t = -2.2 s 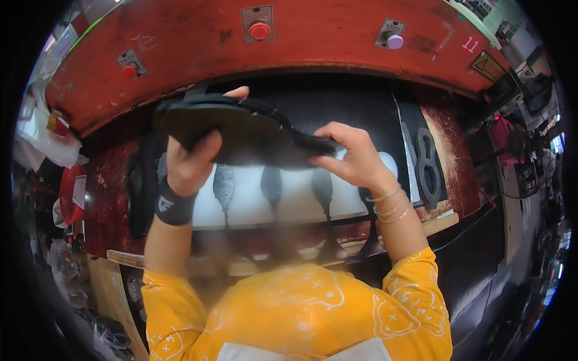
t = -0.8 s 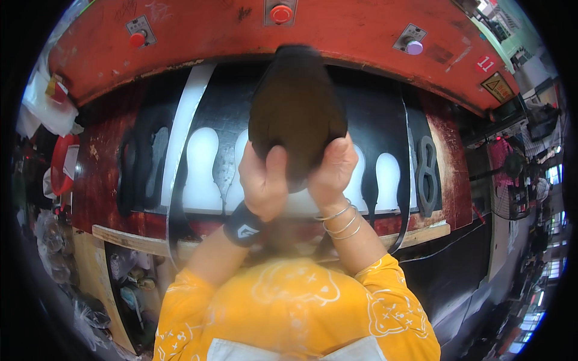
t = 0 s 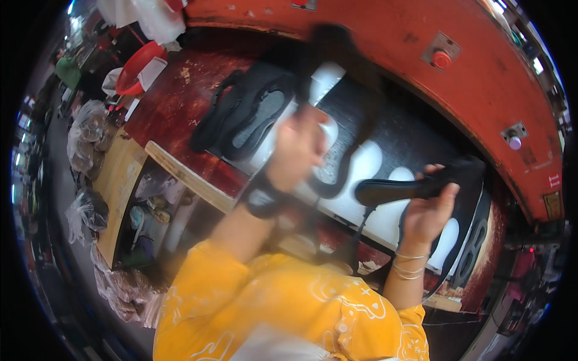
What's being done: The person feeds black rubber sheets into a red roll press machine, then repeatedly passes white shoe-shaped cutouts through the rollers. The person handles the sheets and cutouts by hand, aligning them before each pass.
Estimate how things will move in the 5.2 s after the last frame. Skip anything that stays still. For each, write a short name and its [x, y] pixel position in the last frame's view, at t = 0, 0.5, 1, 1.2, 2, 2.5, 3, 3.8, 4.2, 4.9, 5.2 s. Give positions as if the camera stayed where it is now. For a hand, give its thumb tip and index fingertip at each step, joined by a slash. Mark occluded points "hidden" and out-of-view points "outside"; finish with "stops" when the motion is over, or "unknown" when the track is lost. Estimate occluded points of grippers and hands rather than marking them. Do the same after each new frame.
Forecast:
grey sole-shaped cutting die: [471, 251] [471, 251] [471, 251] [471, 251] [490, 170] [429, 81] [427, 82] [369, 56] [367, 56] [376, 39] [376, 39]
black rubber sheet: [402, 144] [402, 144] [402, 144] [402, 144] [453, 85] [410, 58] [391, 42] [401, 49] [421, 20] stops
red sliding press table with white board: [348, 203] [348, 203] [348, 203] [348, 203] [348, 203] [348, 203] [348, 203] [348, 203] [348, 203] [391, 109] [397, 85]
stack of black rubber soles: [424, 185] [441, 215] hidden hidden hidden hidden hidden hidden hidden hidden hidden
black rubber sole-outline trim: [339, 108] [225, 105] [239, 84] [246, 74] [277, 38] stops
left hand: [310, 103]/[327, 121] [223, 100]/[214, 92] [307, 59]/[311, 41] [350, 63]/[362, 51] [355, 74]/[362, 58] [373, 96]/[375, 76] [351, 74]/[359, 62] [347, 84]/[345, 78] [346, 79]/[346, 73] [376, 85]/[379, 72] [383, 69]/[384, 59]
right hand: [454, 186]/[444, 170] [466, 216]/[460, 200] [436, 329]/[431, 328] [400, 280]/[395, 281] [476, 185]/[490, 173] [421, 102]/[427, 87] [415, 102]/[422, 81] [352, 69]/[357, 51] [364, 67]/[372, 51] [488, 75]/[503, 79] [508, 76]/[522, 89]

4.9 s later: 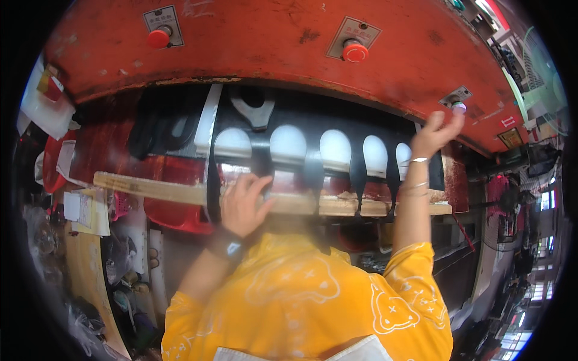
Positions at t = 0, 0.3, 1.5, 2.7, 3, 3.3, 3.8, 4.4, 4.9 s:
red sliding press table with white board: [303, 171] [302, 146] [287, 196] [287, 210] [311, 172] [306, 144] [325, 129] [329, 131] [310, 152]
left hand: [271, 201]/[269, 179] [274, 164]/[271, 146] [252, 177]/[236, 148] [270, 223]/[272, 212] [296, 212]/[295, 202] [295, 171]/[291, 166] [294, 150]/[290, 147] [298, 147]/[292, 146] [292, 174]/[287, 174]
right hand: [436, 109]/[458, 108] [462, 88]/[479, 97] [286, 154]/[296, 110] [371, 131]/[393, 110] [459, 86]/[479, 96] [442, 110]/[462, 110] [458, 85]/[478, 94] [362, 169]/[366, 156] [364, 192]/[367, 186]

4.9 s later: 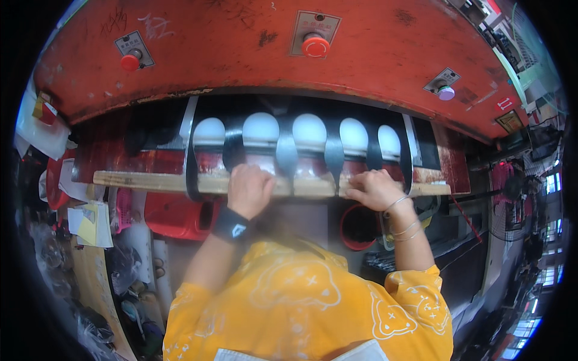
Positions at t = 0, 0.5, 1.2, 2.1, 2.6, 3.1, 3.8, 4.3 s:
grey sole-shaped cutting die: hidden [265, 131] [307, 149] hidden hidden [310, 129] [346, 156] [350, 127]
red sliding press table with white board: [289, 156] [288, 230] [288, 230] [303, 145] [305, 147] [297, 202] [293, 245] [298, 200]
left hand: [273, 179]/[268, 180] [282, 208]/[243, 160] [269, 226]/[249, 191] [295, 174]/[292, 169] [293, 172]/[289, 171] [300, 217]/[292, 202] [284, 231]/[266, 193] [299, 241]/[301, 230]
right hand: [351, 192]/[355, 185] [253, 176]/[255, 135] [310, 194]/[311, 158] [387, 142]/[396, 127] [351, 187]/[353, 172] [328, 162]/[337, 130] [336, 195]/[337, 163] [421, 118]/[447, 112]

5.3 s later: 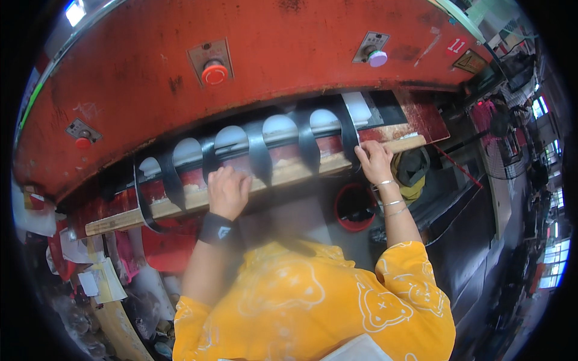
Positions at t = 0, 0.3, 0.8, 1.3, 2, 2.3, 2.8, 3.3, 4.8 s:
grey sole-shaped cutting die: [288, 122] [288, 122] [295, 145] [341, 143] hidden hidden hidden [363, 208] [430, 241]
black rubber sheet: [256, 135] [256, 135] [256, 135] [256, 135] [256, 135] [256, 135] [256, 135] [256, 135] [330, 277]
red sliding press table with white board: [257, 153] [258, 171] [284, 242] [284, 242] [281, 232] [304, 217] [297, 215] [303, 265] [301, 292]
left hand: [247, 178]/[245, 179] [256, 201]/[254, 202] [274, 248]/[275, 221] [269, 258]/[271, 239] [247, 260]/[239, 250] [241, 255]/[233, 244] [232, 246]/[225, 234] [269, 319]/[262, 307] [385, 284]/[397, 273]
right hand: [357, 148]/[360, 149] [365, 146]/[370, 151] [304, 179]/[301, 143] [347, 172]/[353, 147] [411, 96]/[443, 91] [393, 178]/[394, 177] [377, 206]/[377, 205] [356, 238]/[377, 204] [404, 288]/[399, 290]

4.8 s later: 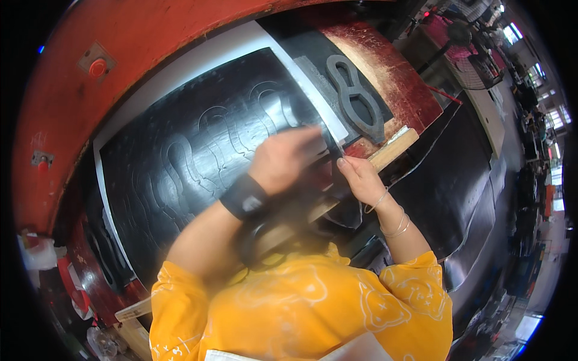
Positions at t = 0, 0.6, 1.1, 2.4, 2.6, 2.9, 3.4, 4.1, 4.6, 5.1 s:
black rubber sheet: [212, 149] [210, 157] [215, 158] [197, 151] [185, 142] [192, 140] [187, 133] [232, 108] stops
stack of black rubber soles: [312, 149] [264, 206] [141, 122] [192, 239] [93, 195] [133, 243] [64, 219] [169, 203] [178, 206] [134, 193]
left hand: [290, 147]/[300, 127] [269, 206]/[284, 175] [152, 168]/[156, 137] [184, 243]/[190, 221] [90, 214]/[82, 198] [156, 280]/[147, 252] [51, 243]/[45, 227] [142, 224]/[122, 198] [156, 230]/[155, 213] [113, 229]/[82, 198]
right hand: [338, 161]/[339, 172] [296, 169]/[300, 181] [267, 217]/[272, 213] [209, 249]/[219, 244] [213, 245]/[219, 235] [176, 269]/[189, 268] [183, 268]/[175, 251] [217, 187]/[203, 172] [213, 199]/[201, 183] [156, 187]/[152, 175]

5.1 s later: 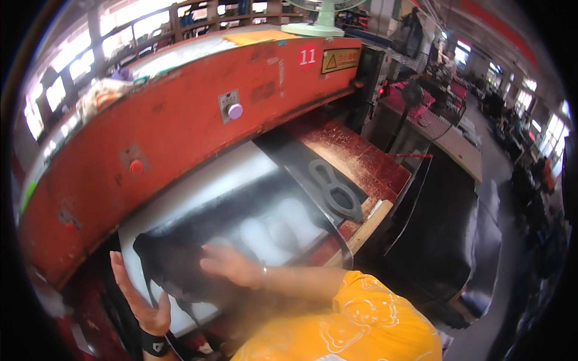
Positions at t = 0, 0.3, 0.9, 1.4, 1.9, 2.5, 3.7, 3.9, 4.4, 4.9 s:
grey sole-shaped cutting die: [332, 188] [332, 188] [332, 188] [332, 188] [332, 188] [332, 188] [185, 174] [149, 215] [139, 221] [149, 219]
black rubber sheet: [248, 208] [248, 208] [248, 208] [248, 208] [248, 208] [248, 208] [155, 209] stops
stack of black rubber soles: [185, 266] [180, 264] [176, 271] [236, 231] [283, 212] hidden hidden hidden hidden hidden
black rubber U-shaped trim: hidden hidden hidden [92, 305] [129, 292] hidden [112, 244] stops
left hand: [167, 289]/[147, 261] [183, 285]/[182, 264] [183, 288]/[187, 278] [88, 322]/[102, 323] [136, 300]/[119, 297] [141, 235]/[135, 219] [157, 249]/[134, 240] [156, 247]/[121, 236] [155, 249]/[116, 234] [139, 248]/[119, 223]
right hand: [200, 264]/[193, 258] [201, 264]/[200, 252] [203, 273]/[198, 249] [242, 212]/[236, 207] [294, 196]/[288, 186] [362, 269]/[362, 271] [214, 191]/[199, 169] [180, 222]/[159, 211] [165, 229]/[144, 221] [187, 216]/[176, 193]

